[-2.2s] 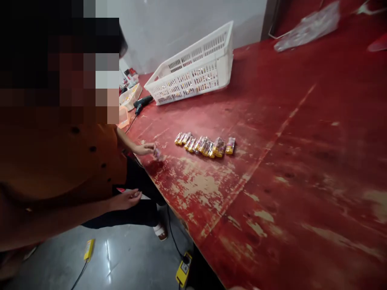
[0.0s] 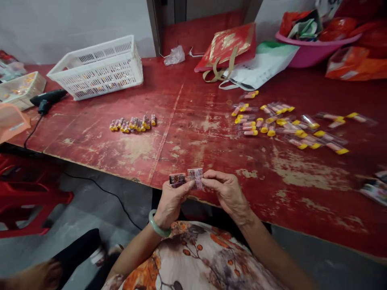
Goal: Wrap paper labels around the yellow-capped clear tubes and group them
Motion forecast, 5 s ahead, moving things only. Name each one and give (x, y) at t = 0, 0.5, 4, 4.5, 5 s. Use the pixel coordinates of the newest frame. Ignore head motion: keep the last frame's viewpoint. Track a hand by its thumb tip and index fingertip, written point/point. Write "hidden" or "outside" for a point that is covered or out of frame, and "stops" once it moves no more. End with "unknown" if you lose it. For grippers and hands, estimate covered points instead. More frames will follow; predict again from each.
stack of printed labels: (177, 180) (188, 174) (235, 106) (221, 86) (219, 137)
pink printed label: (195, 178) (206, 186) hidden (230, 87) (238, 138)
pile of yellow-capped clear tubes: (284, 127) (284, 127) (235, 143) (242, 136) (242, 136)
left hand: (193, 181)/(189, 185) (203, 177)/(200, 183) (241, 110)/(237, 108) (236, 88)/(226, 90) (242, 141)/(234, 137)
right hand: (202, 180)/(202, 181) (219, 193)/(209, 190) (244, 117)/(243, 110) (284, 168)/(279, 163) (287, 188)/(286, 176)

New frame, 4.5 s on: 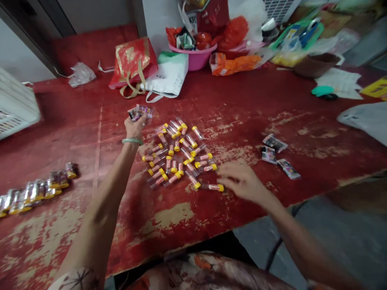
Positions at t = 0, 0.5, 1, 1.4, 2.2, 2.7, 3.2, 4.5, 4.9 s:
stack of printed labels: (135, 114) (145, 188) (154, 222) (162, 220) (167, 220) (171, 227) (164, 226) (169, 232) (166, 242)
pink printed label: (146, 112) (164, 181) (177, 220) (183, 216) (187, 215) (192, 222) (186, 220) (187, 225) (186, 232)
yellow-capped clear tube: (213, 188) (216, 192) (208, 213) (210, 216) (219, 222) (215, 226) (222, 225) (214, 237) (207, 235)
left hand: (150, 112)/(144, 114) (167, 189)/(162, 177) (175, 222)/(171, 211) (179, 217)/(177, 212) (185, 215)/(182, 211) (194, 227)/(187, 214) (183, 221)/(180, 212) (186, 228)/(184, 219) (190, 242)/(185, 227)
right hand: (218, 178)/(213, 175) (226, 214)/(219, 205) (222, 250)/(222, 246) (224, 252)/(227, 250) (235, 254)/(239, 252) (231, 260)/(231, 255) (236, 260)/(238, 256) (227, 268)/(232, 268) (218, 265)/(219, 264)

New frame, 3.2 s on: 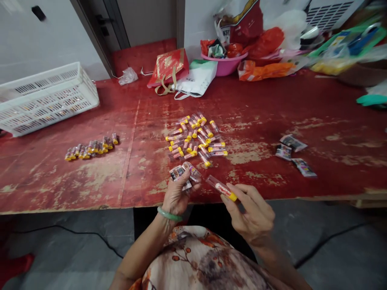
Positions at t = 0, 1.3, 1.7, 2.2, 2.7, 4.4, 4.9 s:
stack of printed labels: (177, 172) (180, 175) (178, 177) (179, 179) (181, 186) (153, 174) (116, 156)
pink printed label: (193, 172) (194, 173) (192, 173) (193, 177) (195, 182) (162, 169) (135, 159)
yellow-capped clear tube: (221, 188) (213, 190) (208, 188) (196, 181) (198, 186) (164, 171) (136, 160)
left hand: (191, 169)/(189, 168) (192, 172)/(192, 172) (194, 174)/(191, 174) (195, 182)/(195, 180) (199, 191)/(197, 185) (166, 174)/(166, 177) (123, 155)/(115, 157)
right hand: (225, 196)/(226, 186) (218, 198)/(220, 187) (211, 196)/(212, 189) (201, 191)/(200, 185) (208, 195)/(202, 193) (203, 181)/(200, 173) (205, 167)/(207, 163)

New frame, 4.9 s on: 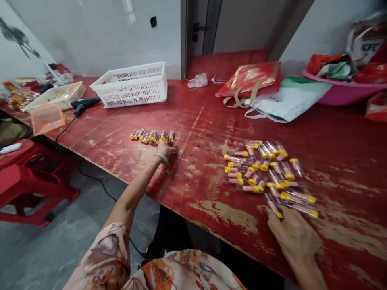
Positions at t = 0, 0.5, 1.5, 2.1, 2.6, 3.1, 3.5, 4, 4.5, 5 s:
stack of printed labels: (170, 148) (153, 145) (218, 205) (217, 201) (218, 203) (219, 207) (224, 212) (230, 220) (227, 213) (237, 223)
pink printed label: (190, 160) (171, 143) stops
yellow-capped clear tube: (190, 161) (171, 144) stops
yellow-capped clear tube: (274, 207) (282, 216) (246, 237) (253, 236) (277, 247) (263, 237) (247, 221) (252, 222) (247, 214) (263, 233)
pink printed label: hidden hidden (234, 211) (237, 208) (236, 207) (235, 206) (241, 213) (247, 217) (241, 210) (259, 227)
left hand: (175, 150)/(169, 149) (168, 144)/(165, 150) (243, 221)/(235, 210) (242, 210)/(234, 207) (240, 207)/(233, 207) (244, 213)/(235, 216) (251, 226)/(243, 220) (264, 240)/(253, 235) (253, 228)/(246, 224) (265, 246)/(254, 242)
right hand: (273, 211)/(275, 207) (287, 218)/(285, 217) (238, 221)/(235, 224) (255, 222)/(252, 226) (276, 250)/(278, 241) (254, 238)/(270, 234) (260, 243)/(258, 225) (264, 244)/(260, 233) (258, 246)/(261, 236) (263, 217)/(256, 207)

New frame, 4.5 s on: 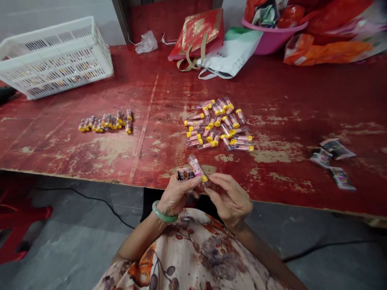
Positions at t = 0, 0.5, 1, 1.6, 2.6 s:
stack of printed labels: (185, 174) (193, 179) stops
yellow-capped clear tube: (198, 169) (209, 179) stops
pink printed label: (196, 167) (208, 176) stops
left hand: (204, 178)/(201, 177) (212, 188)/(207, 188) (213, 186)/(208, 186) stops
right hand: (211, 190)/(211, 181) (209, 166)/(204, 161) (208, 168)/(205, 161) (209, 167)/(203, 161) (209, 194)/(210, 169)

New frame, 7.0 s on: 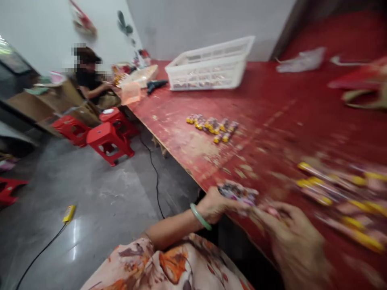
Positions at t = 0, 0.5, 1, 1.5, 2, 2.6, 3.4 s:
stack of printed labels: (230, 192) (236, 184) (242, 187) (246, 192) (248, 194) (253, 202) (252, 203)
yellow-capped clear tube: hidden (278, 228) (283, 227) (276, 226) (268, 210) (276, 214) (276, 215)
pink printed label: (249, 197) (253, 193) (262, 198) (267, 199) (267, 201) (275, 210) (275, 210)
left hand: (257, 208)/(250, 194) (259, 195)/(250, 193) (268, 197)/(256, 194) (276, 209)/(263, 206) (273, 212)/(265, 207) (282, 226)/(272, 215) (279, 224)/(269, 214)

